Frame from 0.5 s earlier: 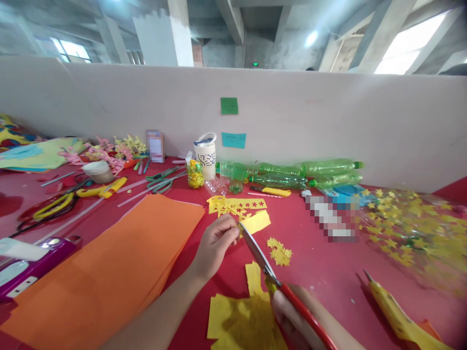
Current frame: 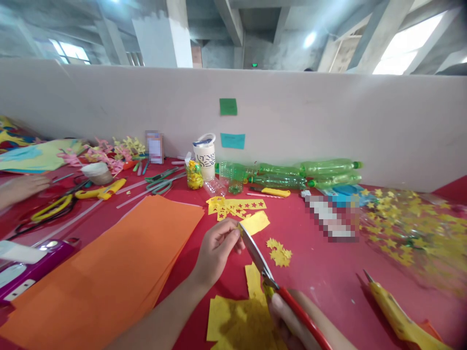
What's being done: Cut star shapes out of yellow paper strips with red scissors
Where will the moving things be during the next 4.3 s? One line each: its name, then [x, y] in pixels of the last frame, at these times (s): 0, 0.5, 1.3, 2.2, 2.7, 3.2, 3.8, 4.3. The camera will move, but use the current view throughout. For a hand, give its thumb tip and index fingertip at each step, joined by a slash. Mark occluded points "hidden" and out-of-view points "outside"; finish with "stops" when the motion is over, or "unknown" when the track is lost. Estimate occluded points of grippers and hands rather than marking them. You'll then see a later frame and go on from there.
red-handled scissors: hidden hidden [292, 264] [317, 267] [303, 261] [284, 275] [279, 280] [279, 281]
yellow paper strip: [255, 223] [255, 223] [265, 269] [292, 266] [284, 257] [238, 232] [236, 241] [237, 241]
left hand: [240, 229]/[242, 244] [239, 229]/[243, 245] [254, 248]/[254, 262] [278, 258]/[276, 251] [283, 260]/[283, 267] [237, 220]/[236, 220] [240, 225]/[236, 232] [243, 227]/[241, 232]

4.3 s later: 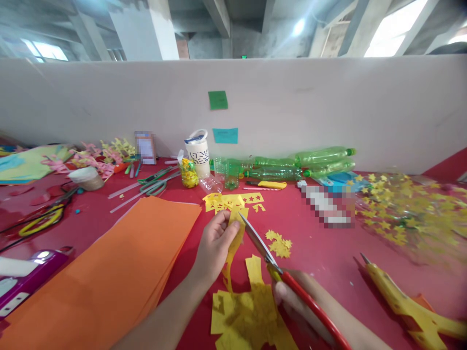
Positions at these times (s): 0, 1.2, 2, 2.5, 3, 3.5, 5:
yellow paper strip: [235, 236] [234, 238] [251, 249] [250, 249] [254, 245] [254, 244] [239, 214]
left hand: [240, 221]/[239, 227] [239, 222]/[239, 225] [239, 224]/[240, 237] [238, 224]/[238, 237] [242, 225]/[241, 241] [240, 226]/[243, 237] [245, 232]/[245, 243]
right hand: [275, 287]/[279, 306] [280, 288]/[283, 303] [274, 285]/[278, 312] [275, 288]/[285, 313] [272, 289]/[274, 313] [268, 291]/[275, 316] unknown

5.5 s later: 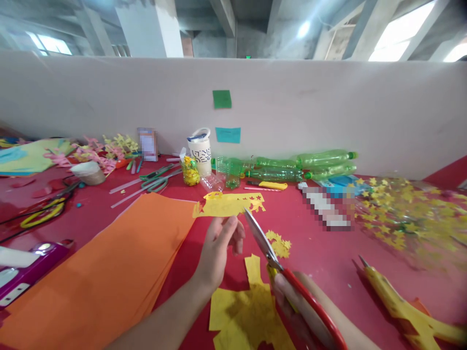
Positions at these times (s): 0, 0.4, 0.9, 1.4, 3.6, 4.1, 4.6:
red-handled scissors: [279, 267] [276, 274] [276, 272] [275, 272] [271, 278] [270, 282] [273, 279]
yellow paper strip: [221, 206] [211, 212] [211, 213] [211, 213] hidden hidden [223, 239]
right hand: [275, 276]/[285, 304] [272, 284]/[288, 313] [267, 288]/[281, 312] [269, 281]/[289, 305] [270, 288]/[263, 311] [266, 287]/[263, 319] [265, 289]/[270, 311]

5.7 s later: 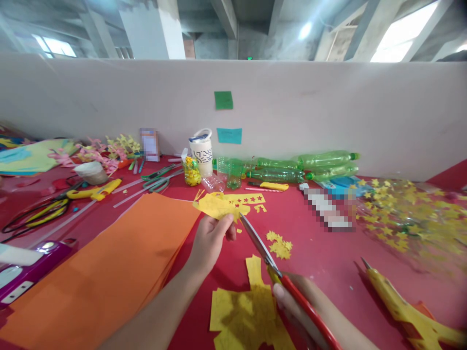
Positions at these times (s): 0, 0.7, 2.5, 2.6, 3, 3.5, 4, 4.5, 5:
yellow paper strip: [216, 205] [216, 204] [223, 200] [223, 200] [223, 201] [222, 203] [222, 203] [219, 208] [218, 216]
left hand: [232, 215]/[234, 235] [233, 214]/[233, 235] [234, 220]/[235, 226] [234, 220]/[235, 226] [234, 219]/[235, 226] [232, 217]/[233, 235] [234, 217]/[234, 233] [237, 219]/[240, 237] [241, 220]/[244, 241]
right hand: [271, 283]/[283, 310] [270, 279]/[292, 305] [266, 284]/[294, 302] [267, 283]/[294, 304] [268, 281]/[295, 303] [271, 293]/[292, 312] [269, 282]/[296, 306] [275, 283]/[287, 311] [279, 287]/[278, 310]

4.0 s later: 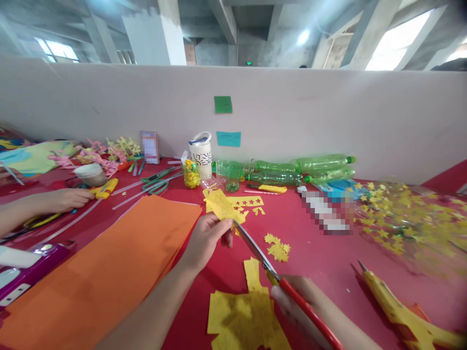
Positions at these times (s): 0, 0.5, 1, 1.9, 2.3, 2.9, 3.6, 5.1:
yellow paper strip: [221, 205] [218, 210] [217, 218] [227, 199] [232, 199] [235, 199] [246, 202] [245, 206]
left hand: [232, 219]/[232, 235] [235, 221]/[238, 239] [239, 222]/[242, 243] [230, 217]/[231, 227] [230, 217]/[227, 230] [233, 217]/[230, 230] [230, 217]/[228, 228] [229, 220]/[225, 231]
right hand: [266, 283]/[293, 307] [272, 285]/[284, 313] [276, 288]/[275, 312] [269, 281]/[291, 306] [265, 291]/[288, 312] [270, 284]/[286, 309] [269, 290]/[286, 313] [273, 289]/[281, 313]

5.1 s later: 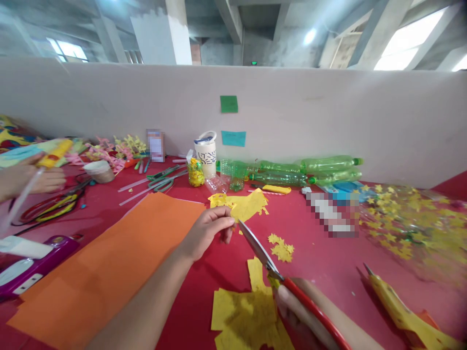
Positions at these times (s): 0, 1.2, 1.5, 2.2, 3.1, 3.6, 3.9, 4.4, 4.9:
yellow paper strip: [250, 205] [250, 210] [250, 210] [247, 205] [242, 203] [240, 202] [242, 202] [258, 217] [252, 202]
left hand: [234, 218]/[230, 229] [235, 222]/[228, 232] [235, 222]/[230, 232] [233, 219]/[230, 231] [242, 222]/[243, 238] [242, 223]/[245, 238] [240, 222]/[241, 236] [236, 218]/[236, 230] [241, 221]/[238, 229]
right hand: [277, 289]/[285, 312] [275, 292]/[297, 317] [273, 294]/[297, 315] [273, 291]/[294, 311] [274, 285]/[284, 311] [276, 288]/[277, 308] [274, 284]/[282, 310] [275, 284]/[287, 311] [274, 282]/[291, 304]

